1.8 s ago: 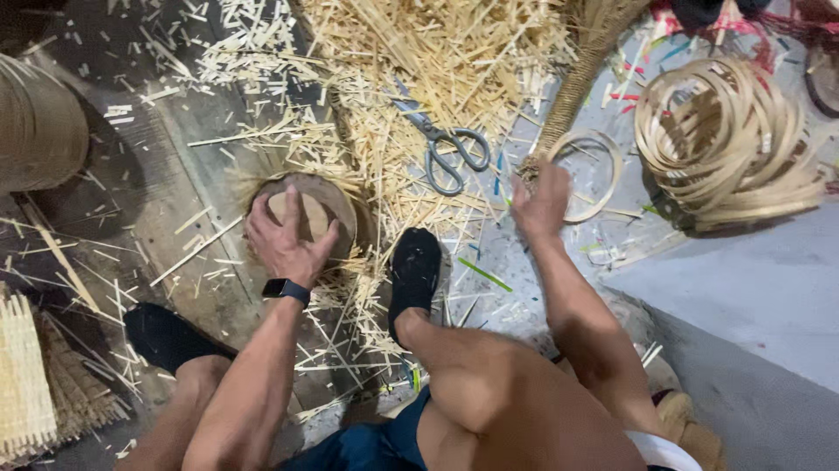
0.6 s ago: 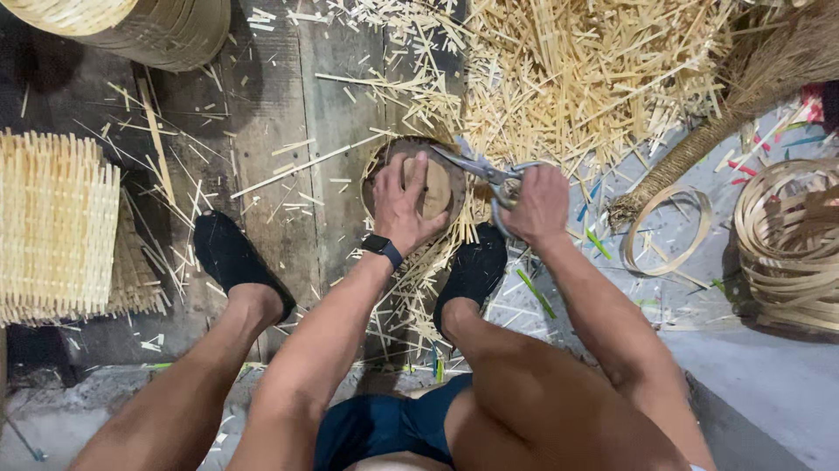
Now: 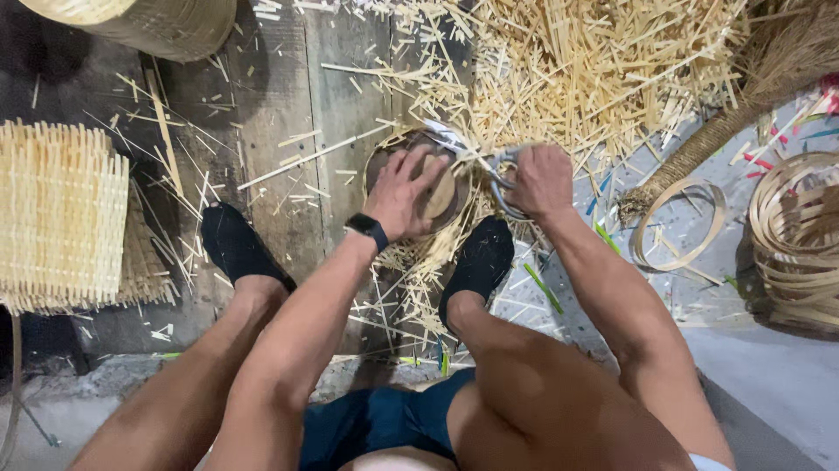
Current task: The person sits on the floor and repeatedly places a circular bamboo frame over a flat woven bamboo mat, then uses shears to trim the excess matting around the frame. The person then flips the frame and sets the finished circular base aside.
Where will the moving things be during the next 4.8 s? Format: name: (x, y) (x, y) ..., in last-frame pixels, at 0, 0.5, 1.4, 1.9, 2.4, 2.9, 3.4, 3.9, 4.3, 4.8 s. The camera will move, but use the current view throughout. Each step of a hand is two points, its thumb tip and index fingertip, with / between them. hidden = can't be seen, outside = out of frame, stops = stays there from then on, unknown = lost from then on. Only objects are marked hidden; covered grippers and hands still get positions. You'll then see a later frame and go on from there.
metal shears: (485, 164) (490, 162) (492, 157) (483, 154) (484, 151) (482, 154) (479, 153) (478, 154) (554, 135) (593, 156)
left hand: (430, 228)/(444, 159) (435, 213)/(420, 148) (435, 217)/(418, 146) (441, 215)/(432, 155) (415, 233)/(440, 181) (435, 209)/(409, 146) (433, 211)/(420, 144) (421, 227)/(439, 166) (429, 203)/(417, 136) (430, 209)/(388, 134)
right hand: (514, 174)/(530, 165) (513, 173)/(525, 162) (505, 170)/(527, 159) (499, 171)/(521, 153) (502, 168)/(526, 151) (501, 174)/(526, 160) (499, 168)/(519, 153) (498, 172)/(518, 153) (543, 165)/(567, 176) (578, 149)/(601, 153)

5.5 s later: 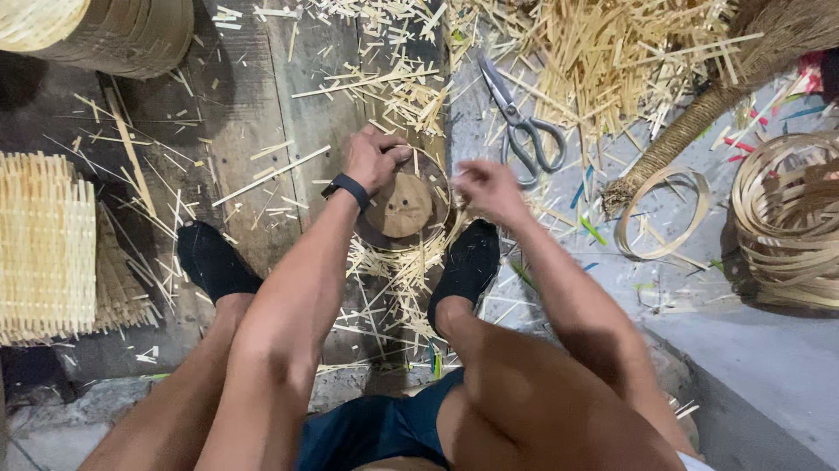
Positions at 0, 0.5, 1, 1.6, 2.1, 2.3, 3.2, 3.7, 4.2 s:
round wooden mold: (401, 199) (400, 200) (391, 198) (384, 184) (399, 193) (401, 193) (535, 192) stops
round woven bamboo base: (401, 199) (401, 198) (395, 196) (388, 182) (393, 175) (397, 168) (349, 181) (242, 43) outside
left hand: (406, 152)/(402, 142) (400, 142)/(395, 130) (352, 187)/(342, 182) (367, 219)/(377, 218) (371, 216)/(359, 189) (374, 200)/(372, 169) (394, 185)/(363, 159) (251, 137)/(265, 115) (77, 27)/outside
right hand: (462, 178)/(470, 166) (445, 182)/(452, 183) (443, 201)/(448, 205) (434, 205)/(441, 207) (415, 209)/(437, 181) (400, 209)/(428, 177) (525, 197)/(586, 165) (528, 195)/(593, 161) (532, 194)/(596, 159)

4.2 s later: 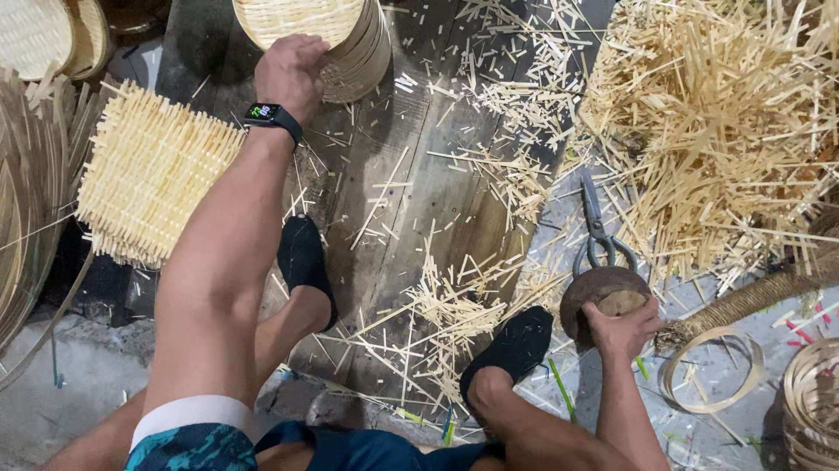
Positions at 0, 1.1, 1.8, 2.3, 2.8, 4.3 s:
round wooden mold: (607, 304) (487, 242) (470, 241) (475, 269) hidden hidden
round woven bamboo base: (302, 10) (299, 31) stops
woven bamboo mat: (155, 170) (155, 170) (162, 161) (423, 190) (476, 238) (480, 230)
bamboo ring frame: (712, 370) (712, 370) (712, 370) (712, 370) (712, 370) (754, 445)
left hand: (313, 63)/(324, 45) (456, 219)/(452, 206) (219, 199)/(204, 197) (417, 251)/(427, 236) (428, 233)/(417, 222) (411, 199)/(389, 174)
right hand: (587, 307)/(655, 297) (531, 248)/(521, 246) (509, 284)/(508, 285) (552, 271)/(530, 269) (522, 262)/(528, 258) (705, 432)/(702, 435)

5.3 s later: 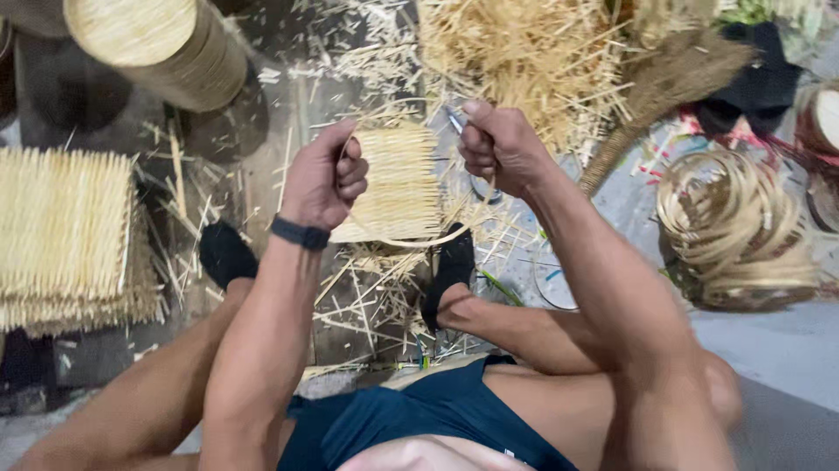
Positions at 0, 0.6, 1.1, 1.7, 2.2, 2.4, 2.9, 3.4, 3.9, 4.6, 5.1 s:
woven bamboo mat: (391, 186) (391, 186) (391, 186) (391, 186) (391, 186) (391, 186) (391, 186) (391, 174) (382, 196) (392, 171) (374, 202)
bamboo ring frame: (409, 173) (354, 165) (368, 172) (370, 174) (373, 183) (371, 186) (368, 184) (369, 160) (367, 157) (393, 155) hidden
left hand: (347, 125)/(346, 151) (297, 135)/(306, 147) (330, 186)/(324, 174) (330, 188)/(321, 180) (330, 194)/(322, 189) (330, 198)/(322, 191) (330, 197)/(321, 192) (363, 143)/(362, 136) (365, 138)/(367, 138) (390, 163)/(381, 135) (364, 233)/(352, 205)
right hand: (473, 101)/(487, 140) (422, 146)/(419, 141) (416, 172)/(420, 167) (417, 174)/(420, 169) (418, 178)/(421, 173) (417, 180)/(420, 176) (412, 178)/(418, 172) (358, 234)/(349, 191) (378, 137)/(377, 132) (531, 134)/(535, 134) (481, 201)/(495, 182)

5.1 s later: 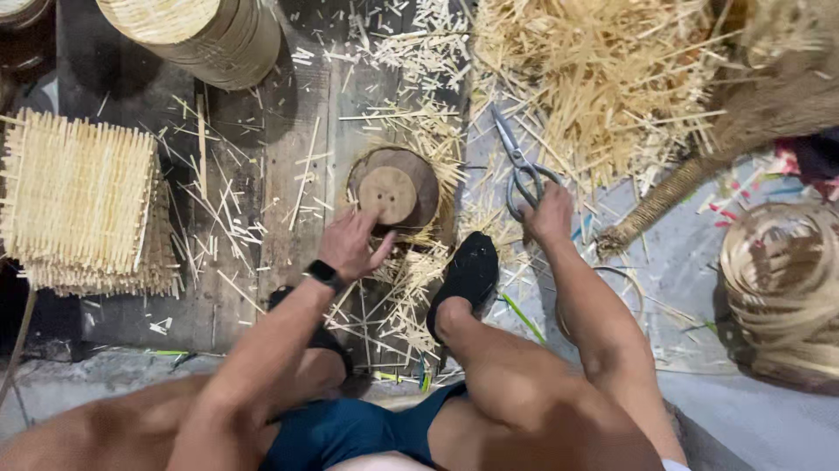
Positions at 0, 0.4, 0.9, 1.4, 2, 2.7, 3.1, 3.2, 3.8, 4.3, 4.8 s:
metal shears: (524, 170) (522, 205) (476, 194) (478, 189) (499, 188) (475, 182) (470, 185) (477, 184) stops
round wooden mold: (392, 194) (406, 182) (414, 187) stops
woven bamboo mat: (406, 196) (406, 179) (413, 187) (414, 191) (410, 190) (412, 192) (410, 196) (406, 193) (410, 193) stops
left hand: (389, 235)/(380, 204) (426, 214)/(406, 155) (441, 213)/(410, 159) (431, 224)/(422, 164) (435, 218)/(404, 160) (434, 219)/(420, 158) (423, 238)/(434, 174) (430, 229)/(423, 164) (436, 221)/(421, 162) (424, 234)/(433, 171) (435, 227)/(429, 166)
right hand: (525, 210)/(545, 191) (511, 228)/(526, 221) (485, 213)/(508, 199) (498, 202)/(511, 191) (500, 202)/(522, 195) (494, 200)/(509, 187) (487, 196)/(506, 191) (496, 192)/(510, 185) (491, 198)/(507, 184) (496, 195)/(512, 182) (490, 200)/(511, 182)

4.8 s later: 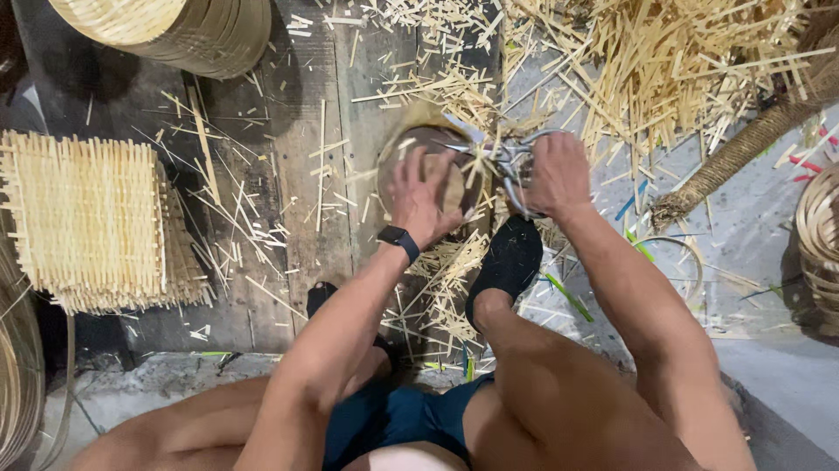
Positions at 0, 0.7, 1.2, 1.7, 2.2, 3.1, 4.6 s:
metal shears: (501, 157) (516, 159) (513, 159) (521, 150) (606, 138) stops
round wooden mold: (430, 181) (432, 185) (437, 191) (435, 191) (443, 199) (445, 202) (471, 181)
woven bamboo mat: (430, 178) (432, 185) (437, 191) (435, 191) (443, 197) (443, 199) (462, 167)
bamboo ring frame: hidden (432, 185) (437, 191) (435, 191) (443, 197) (443, 199) (465, 168)
left hand: (458, 216)/(447, 149) (451, 229)/(454, 160) (426, 238)/(467, 187) (431, 232)/(470, 188) (431, 144)/(423, 137) (402, 189)/(396, 185) (456, 181)/(447, 157)
right hand: (518, 179)/(542, 156) (534, 172)/(549, 157) (531, 176)/(550, 152) (537, 163)/(547, 161) (541, 182)/(556, 168) (490, 200)/(496, 201) (458, 209)/(476, 186)

